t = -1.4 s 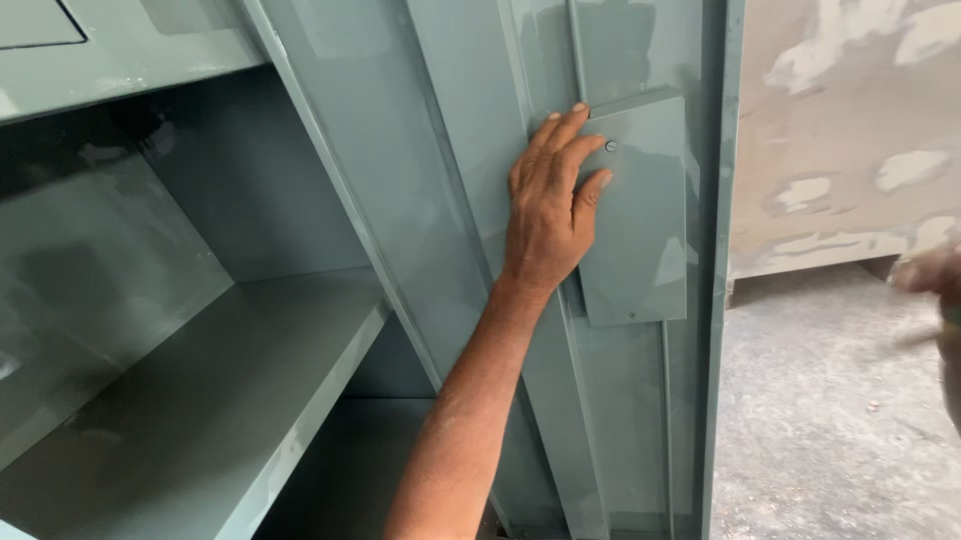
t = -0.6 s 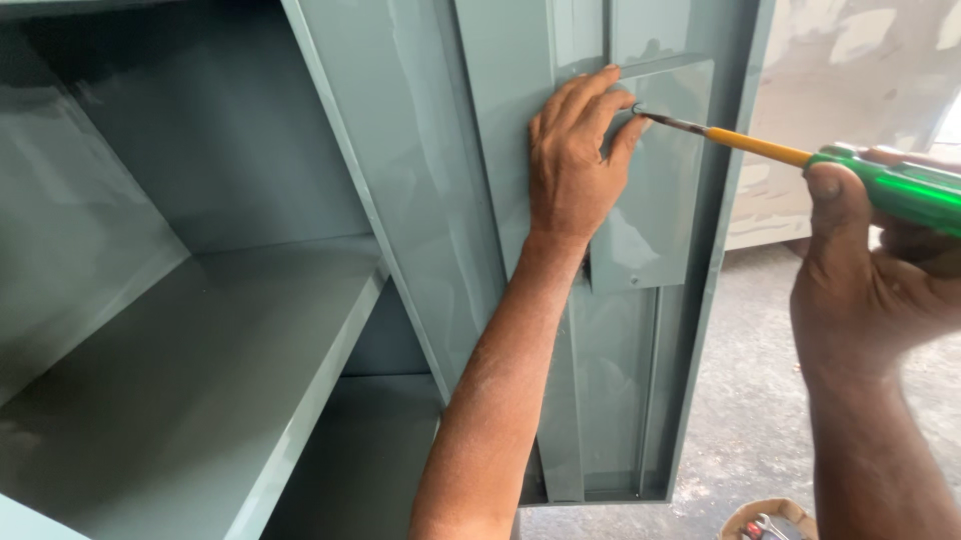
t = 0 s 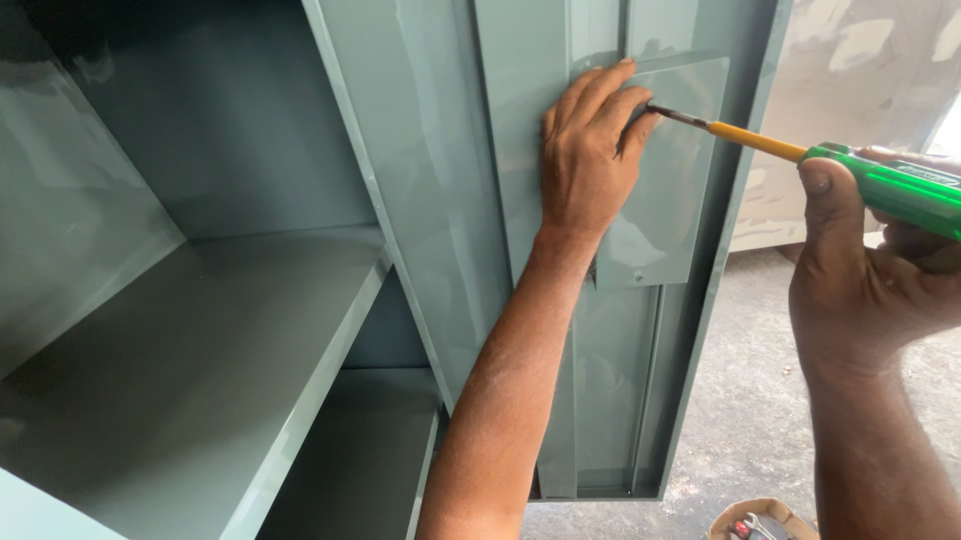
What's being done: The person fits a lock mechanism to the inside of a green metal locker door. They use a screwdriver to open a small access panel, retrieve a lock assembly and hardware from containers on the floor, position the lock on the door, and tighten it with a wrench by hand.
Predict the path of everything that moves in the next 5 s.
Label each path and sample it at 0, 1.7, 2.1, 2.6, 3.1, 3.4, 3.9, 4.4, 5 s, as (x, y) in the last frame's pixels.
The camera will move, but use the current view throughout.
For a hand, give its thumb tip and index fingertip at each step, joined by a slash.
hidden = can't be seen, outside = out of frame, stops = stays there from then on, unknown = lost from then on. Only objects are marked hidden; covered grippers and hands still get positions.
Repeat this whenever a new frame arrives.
green-handled screwdriver with yellow shaft: (818, 159) hidden (833, 160) (861, 122) (805, 175) (809, 165) (800, 172) (797, 159) (752, 153)
small metal screw: (647, 105) hidden hidden hidden (646, 118) (653, 110) (651, 111) (704, 119) hidden
left hand: (653, 117)/(642, 96) (663, 142)/(689, 86) (702, 132)/(728, 112) (648, 127)/(666, 91) (644, 124)/(645, 99) (649, 116)/(647, 95) (647, 123)/(644, 99) (620, 115)/(652, 70) (707, 147)/(751, 120)

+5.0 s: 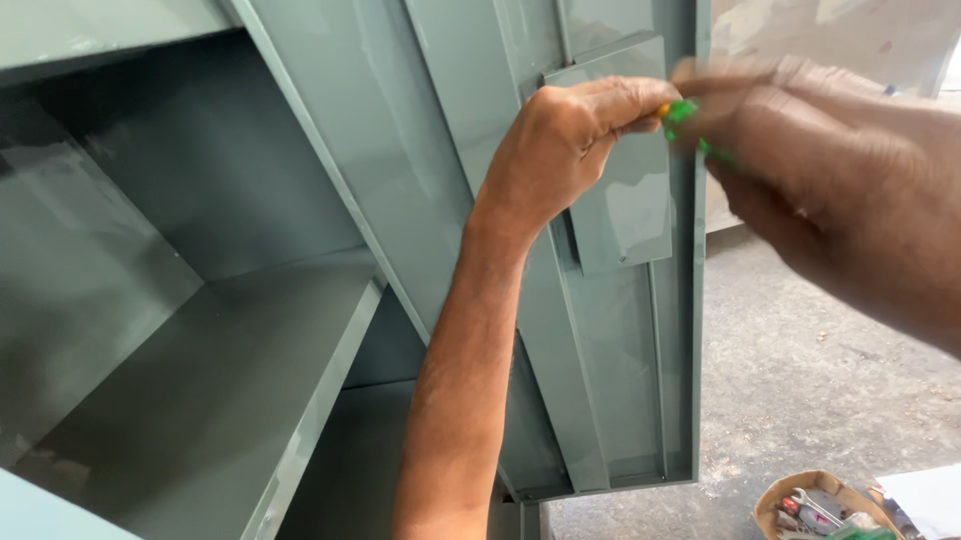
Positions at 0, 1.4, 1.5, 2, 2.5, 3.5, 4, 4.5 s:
green-handled screwdriver with yellow shaft: (680, 117) (690, 100) (699, 93) (702, 115) (681, 124) (703, 112) (730, 118) (716, 131)
left hand: (651, 119)/(682, 87) (593, 108)/(600, 75) (603, 112)/(599, 84) (597, 116)/(588, 69) (594, 106)/(634, 70) (559, 101)/(591, 35) (696, 120)/(724, 105) (668, 123)/(711, 99)
right hand: (705, 184)/(695, 131) (708, 137)/(719, 114) (722, 135)/(725, 106) (728, 145)/(730, 118) (733, 187)/(698, 122) (710, 168)/(710, 136) (724, 184)/(737, 147) unknown

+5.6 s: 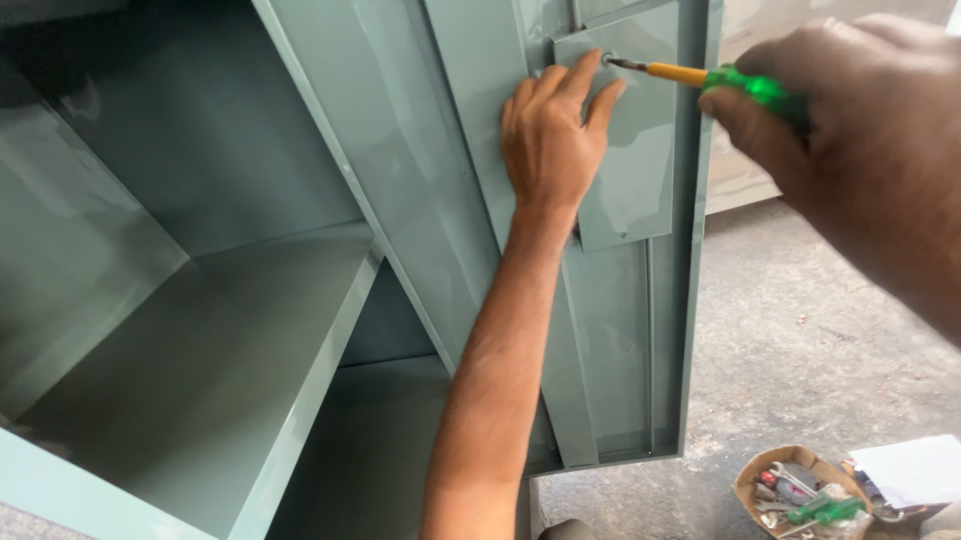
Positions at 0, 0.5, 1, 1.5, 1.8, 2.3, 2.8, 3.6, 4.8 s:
green-handled screwdriver with yellow shaft: (718, 83) (733, 63) (727, 100) (718, 70) (692, 105) (703, 73) (690, 93) (726, 93) (623, 224)
left hand: (613, 88)/(593, 57) (616, 64)/(607, 56) (579, 81)/(583, 43) (653, 71)/(677, 40) (660, 87)/(673, 57) (665, 70)/(692, 45) (670, 92)/(684, 64) (618, 88)/(609, 45) (604, 95)/(606, 96)
right hand: (720, 111)/(748, 91) (736, 92)/(752, 72) (733, 155)/(759, 137) (701, 185)/(701, 89) (732, 180)/(715, 120) (700, 124)/(722, 100) (724, 182)/(705, 129) (753, 164)/(747, 137) (642, 292)/(634, 255)

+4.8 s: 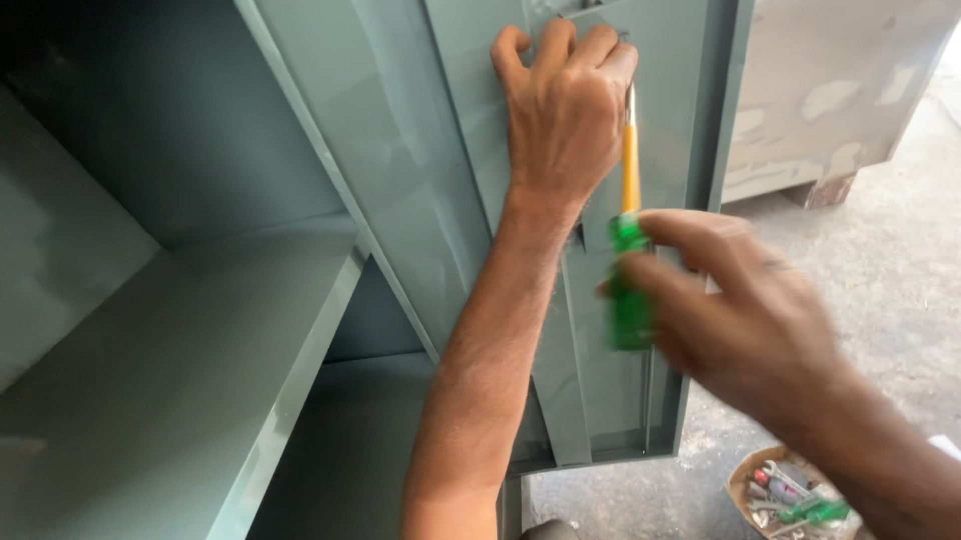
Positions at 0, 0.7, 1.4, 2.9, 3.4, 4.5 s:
green-handled screwdriver with yellow shaft: (629, 225) (832, 56) (772, 57) (729, 77) (744, 57) (741, 55)
left hand: (612, 79)/(614, 80) (619, 54)/(619, 29) (623, 54)/(619, 35) (582, 51)/(614, 7) (592, 48)/outside (607, 40)/outside
right hand: (647, 300)/(641, 261) (904, 100)/(872, 85) (811, 99)/(826, 60) (779, 144)/(749, 124) (831, 107)/(801, 124) (820, 158)/(770, 99)

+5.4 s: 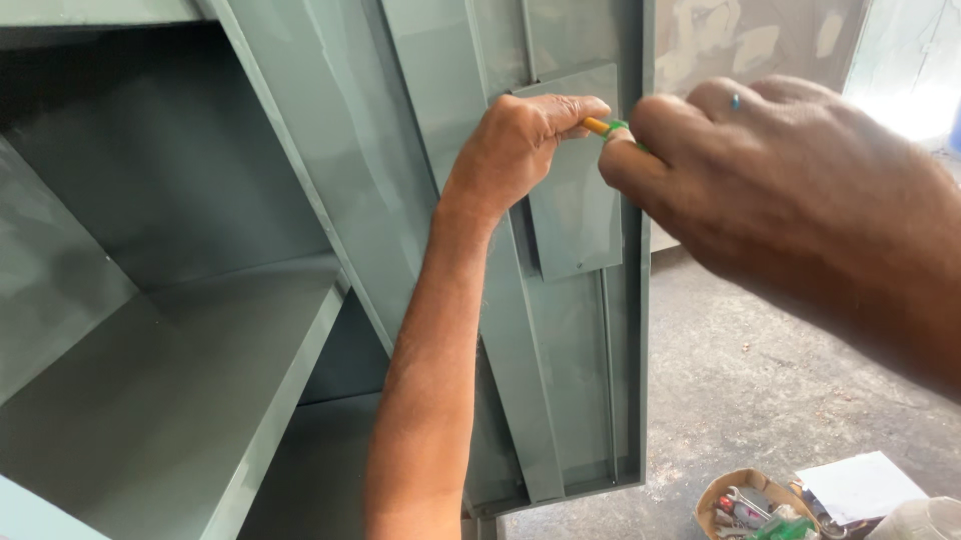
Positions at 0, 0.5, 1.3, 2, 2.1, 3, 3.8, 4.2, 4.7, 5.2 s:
green-handled screwdriver with yellow shaft: (611, 131) (611, 127) (715, 375) (638, 360) (637, 358) (629, 358) (653, 360) (629, 364) (627, 359) (618, 364)
left hand: (573, 129)/(605, 103) (558, 124)/(597, 93) (528, 206)/(536, 181) (576, 282)/(581, 275) (578, 282)/(581, 275) (591, 290)/(594, 285) (600, 282)/(615, 281) (593, 281)/(611, 282) (634, 354)/(631, 328) (647, 364)/(621, 346)
right hand: (658, 192)/(635, 143) (668, 170)/(641, 129) (708, 387)/(727, 376) (650, 392)/(655, 366) (651, 392)/(655, 366) (635, 406)/(631, 369) (671, 435)/(697, 387) (623, 442)/(644, 402) (640, 425)/(643, 407) (636, 439)/(659, 422)

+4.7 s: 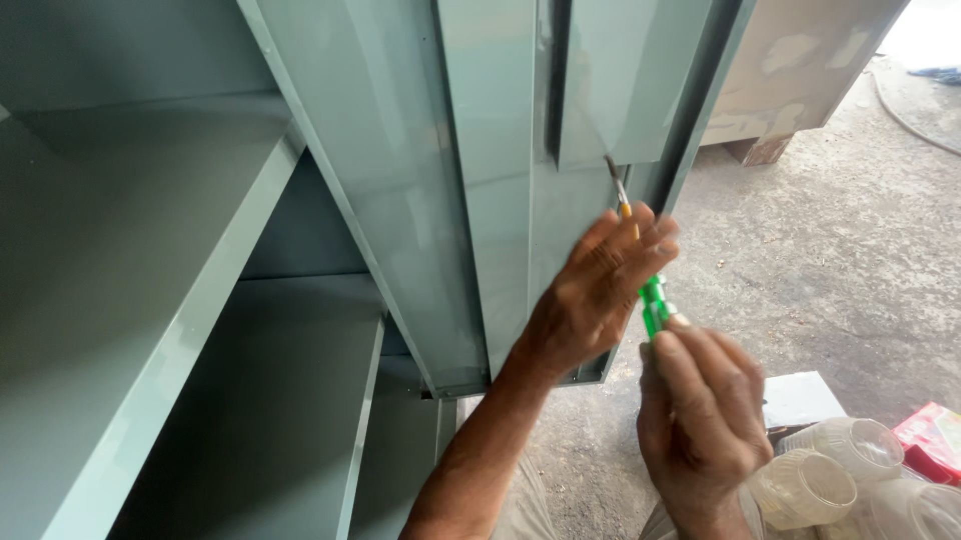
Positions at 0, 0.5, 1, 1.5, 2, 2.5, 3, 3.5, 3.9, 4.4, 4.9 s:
green-handled screwdriver with yellow shaft: (647, 278) (636, 282) (639, 275) (637, 268) (631, 263) (638, 270) (628, 261) (635, 263) (868, 254) (797, 198) (852, 85)
left hand: (651, 270)/(662, 241) (668, 285)/(649, 263) (662, 299)/(658, 274) (654, 309)/(652, 279) (645, 296)/(648, 273) (657, 295)/(634, 288) (597, 181)/(606, 148) (598, 164)/(599, 157) (592, 153)/(590, 164) (584, 148)/(576, 160) (609, 162)/(585, 149)
right hand: (646, 352)/(658, 336) (639, 367)/(672, 353) (634, 351)/(661, 339) (627, 337)/(667, 315) (624, 345)/(652, 341) (617, 347)/(638, 349) (623, 334)/(641, 339) (651, 330)/(671, 330) (909, 326)/(889, 296) (841, 177)/(861, 153) (937, 123)/(885, 93)

